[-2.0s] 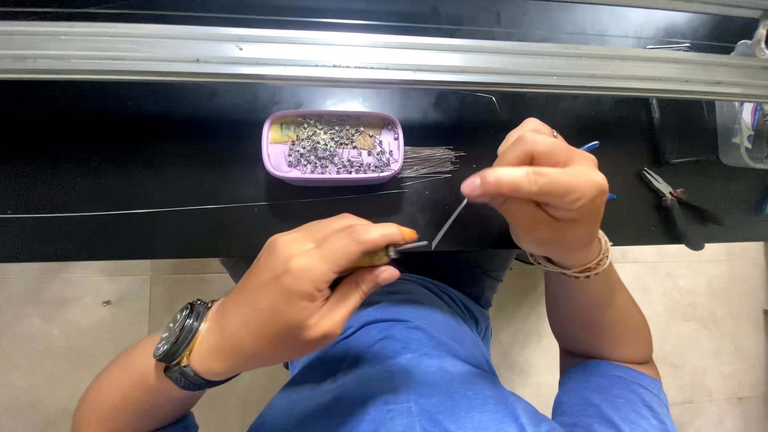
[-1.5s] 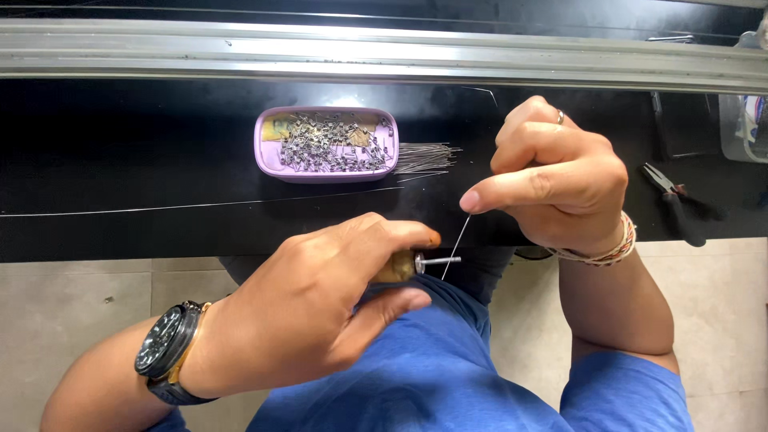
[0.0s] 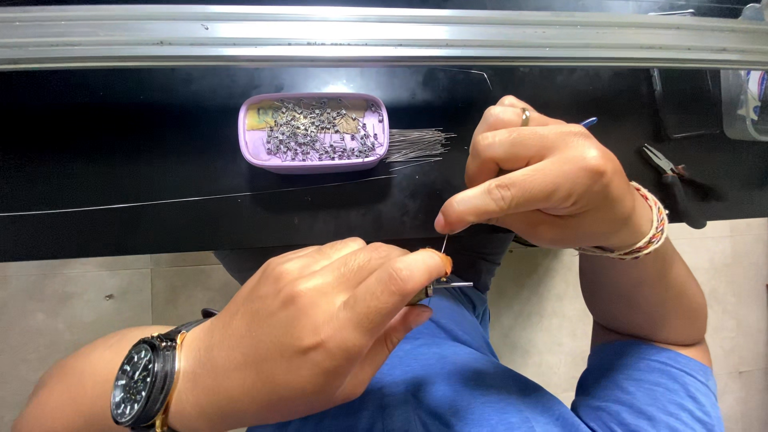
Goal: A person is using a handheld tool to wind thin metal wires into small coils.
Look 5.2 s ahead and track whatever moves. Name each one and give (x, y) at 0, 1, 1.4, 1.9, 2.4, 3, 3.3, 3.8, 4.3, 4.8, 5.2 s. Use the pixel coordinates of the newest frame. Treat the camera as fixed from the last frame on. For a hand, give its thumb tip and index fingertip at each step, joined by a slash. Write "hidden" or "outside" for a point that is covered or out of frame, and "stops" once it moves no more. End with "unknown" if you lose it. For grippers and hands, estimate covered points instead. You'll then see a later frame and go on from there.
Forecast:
wooden-handled mandrel tool with metal pin: (420, 292) (412, 272) (417, 271) (398, 275) (400, 251) hidden hidden hidden (259, 163) (290, 167) (361, 235)
short wooden winding tool with metal collar: hidden (502, 221) (486, 262) (462, 271) (455, 254) (444, 235) (448, 230) (430, 216) (465, 145) (483, 152) hidden
short thin metal wire: (443, 252) (413, 232) (420, 229) (423, 245) hidden hidden hidden hidden hidden hidden hidden
left hand: (422, 307)/(436, 273) (406, 279)/(416, 248) (418, 281)/(422, 246) (415, 296)/(417, 254) (422, 251)/(418, 244) (407, 239)/(410, 225) (415, 229)/(407, 217) (386, 211)/(377, 204) (264, 156)/(301, 136) (296, 173)/(299, 111) (388, 261)/(399, 199)
right hand: (476, 197)/(443, 221) (470, 232)/(444, 222) (477, 272)/(487, 244) (466, 283)/(469, 293) (484, 239)/(468, 279) (459, 261)/(423, 205) (474, 231)/(434, 219) (444, 225)/(419, 201) (435, 161)/(434, 129) (442, 139)/(436, 135) (449, 173)/(450, 171)

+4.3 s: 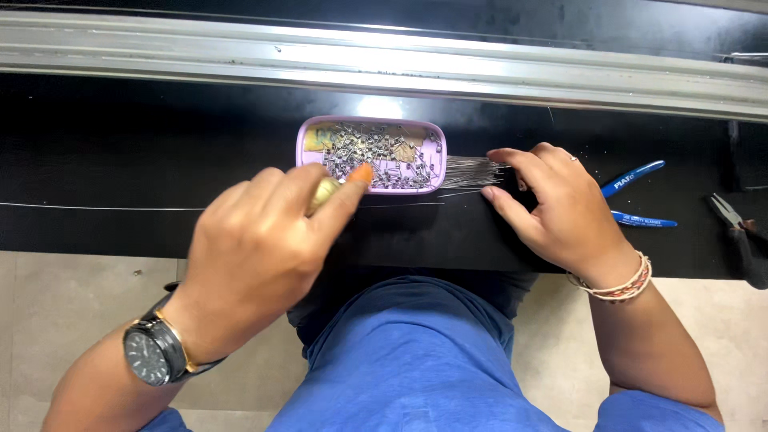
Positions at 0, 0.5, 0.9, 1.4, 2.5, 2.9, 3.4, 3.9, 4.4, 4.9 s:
wooden-handled mandrel tool with metal pin: (322, 194) (354, 203) (423, 284) (463, 321) (448, 313) (446, 289) (445, 275) (444, 261) (443, 248) (322, 191)
short wooden winding tool with metal collar: (523, 180) (544, 191) hidden hidden (502, 311) (500, 295) (501, 283) (498, 276) (494, 249) (512, 191)
short thin metal wire: hidden hidden (492, 253) (490, 283) (472, 279) (455, 269) hidden hidden hidden hidden
left hand: (328, 188)/(366, 170) (357, 207)/(372, 149) (449, 314)/(467, 250) (475, 339)/(490, 301) (464, 334)/(467, 288) (474, 287)/(465, 288) (462, 283)/(466, 266) (463, 272)/(467, 260) (431, 247)/(422, 241) (304, 187)/(380, 155)
right hand: (489, 193)/(491, 160) (500, 172)/(494, 168) (514, 219)/(515, 217) (500, 248)/(488, 251) (505, 325)/(502, 338) (537, 294)/(525, 319) (542, 274)/(486, 295) (522, 297)/(474, 251) (488, 259)/(475, 226) (483, 179)/(481, 168)

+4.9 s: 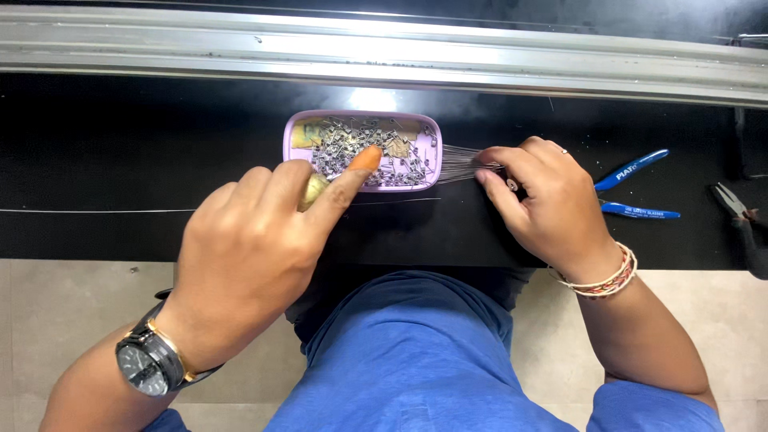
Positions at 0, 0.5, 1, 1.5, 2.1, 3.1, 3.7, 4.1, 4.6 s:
wooden-handled mandrel tool with metal pin: (314, 190) (396, 278) (463, 328) (469, 312) (438, 313) hidden hidden (431, 246) (314, 192)
short wooden winding tool with metal collar: (514, 184) (533, 202) (563, 231) (530, 309) (496, 307) (494, 274) (487, 270) (505, 235) (512, 187)
short thin metal wire: hidden (484, 234) (494, 286) (479, 266) (464, 276) hidden (461, 285) (434, 239) hidden
left hand: (295, 186)/(374, 149) (428, 305)/(437, 245) (479, 349)/(495, 305) (470, 324)/(473, 289) (458, 331)/(457, 290) (454, 267)/(452, 260) (454, 261)/(445, 255) (428, 261)/(411, 239) (287, 184)/(370, 147)
right hand: (483, 172)/(481, 160) (516, 197)/(511, 202) (520, 249)/(492, 264) (527, 317)/(526, 292) (500, 314)/(501, 336) (492, 301)/(483, 235) (496, 282)/(486, 275) (506, 237)/(491, 218) (487, 169)/(484, 168)

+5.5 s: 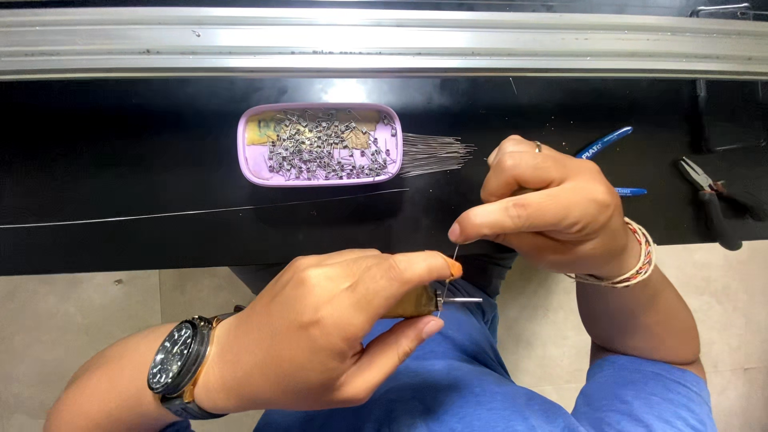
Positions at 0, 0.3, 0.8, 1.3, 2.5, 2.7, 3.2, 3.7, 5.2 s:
wooden-handled mandrel tool with metal pin: (414, 301) (426, 303) (409, 299) (404, 292) hidden hidden (328, 216) (308, 204) (406, 299)
short wooden winding tool with metal collar: (503, 211) (512, 229) (486, 290) (461, 284) (453, 256) (452, 253) (486, 175) (490, 176) (494, 290)
short thin metal wire: (450, 274) (440, 261) (423, 255) (433, 306) hidden hidden hidden hidden hidden
left hand: (435, 323)/(450, 269) (432, 315)/(443, 282) (419, 308)/(424, 267) (419, 304)/(414, 256) (404, 263)/(412, 241) (407, 245)/(398, 237) (341, 212)/(357, 211) (312, 203)/(318, 155) (406, 315)/(414, 270)
right hand: (477, 218)/(456, 233) (474, 231)/(474, 208) (488, 319)/(481, 264) (480, 318)/(456, 280) (466, 285)/(432, 225) (463, 271)/(445, 242) (486, 182)/(476, 162) (458, 154)/(451, 153) (481, 307)/(480, 266)

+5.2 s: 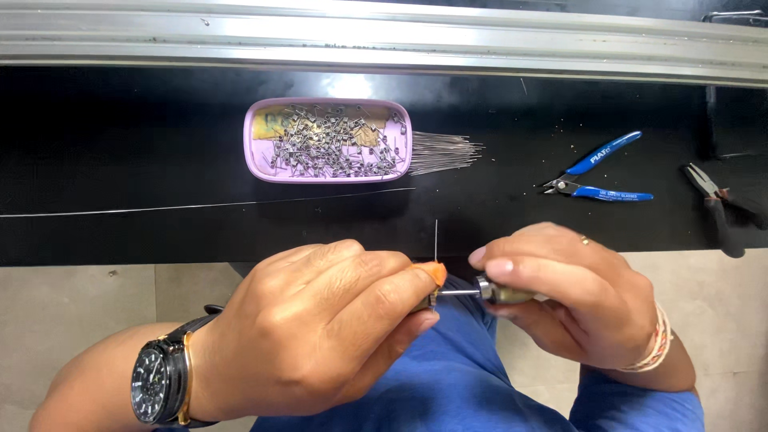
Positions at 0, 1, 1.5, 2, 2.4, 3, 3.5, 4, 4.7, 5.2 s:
wooden-handled mandrel tool with metal pin: (426, 300) (418, 263) (419, 254) (420, 246) (420, 240) (402, 272) (385, 300) (405, 322) (428, 315) (407, 313)
short wooden winding tool with metal collar: (509, 292) (495, 279) (488, 272) (479, 258) (487, 229) (491, 172) (539, 209) (552, 216) (513, 300) (502, 294)
short thin metal wire: (436, 257) (436, 239) (445, 258) (454, 275) (422, 232) hidden hidden hidden hidden hidden
short thin metal wire: hidden hidden hidden hidden hidden hidden (445, 279) (461, 296) (438, 266) (428, 269)
left hand: (426, 317)/(434, 270) (433, 273)/(440, 261) (441, 278)/(449, 253) (445, 262)/(442, 247) (413, 258)/(402, 228) (319, 198)/(337, 149) (418, 333)/(432, 258) (429, 348)/(447, 285) (430, 329)/(434, 289) (419, 331)/(424, 282)
right hand: (495, 308)/(496, 267) (485, 308)/(470, 310) (498, 290)/(482, 297) (490, 269)/(484, 272) (486, 237)/(470, 210) (464, 157)/(457, 156) (497, 223)/(461, 241) (513, 236)/(471, 252) (492, 296)/(503, 280) (494, 322)/(528, 287)

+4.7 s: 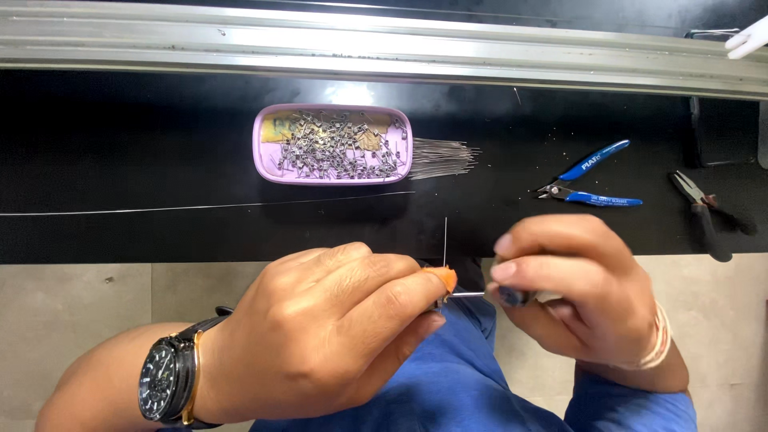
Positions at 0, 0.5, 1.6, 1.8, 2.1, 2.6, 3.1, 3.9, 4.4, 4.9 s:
wooden-handled mandrel tool with metal pin: (436, 301) (416, 298) (409, 253) (412, 254) (383, 237) (341, 211) (305, 189) (390, 270) (429, 304) (428, 273)
short wooden winding tool with metal collar: (514, 293) (504, 286) (474, 268) (469, 263) (472, 254) (464, 245) (485, 171) (509, 186) (531, 200) (502, 259)
short thin metal wire: hidden hidden hidden hidden hidden hidden hidden (461, 250) (457, 273) (436, 232)
left hand: (438, 313)/(442, 277) (428, 315)/(433, 271) (436, 261)/(415, 269) (427, 269)/(433, 248) (440, 252)/(435, 240) (427, 247)/(411, 247) (310, 184)/(342, 171) (423, 296)/(431, 226) (446, 317)/(457, 283) (428, 281)/(433, 247)
right hand: (493, 290)/(504, 273) (496, 313)/(528, 278) (490, 283)/(461, 249) (497, 292)/(446, 234) (503, 261)/(456, 239) (491, 257)/(451, 231) (457, 175)/(455, 151) (495, 209)/(482, 207) (484, 217)/(459, 235) (499, 256)/(500, 215)

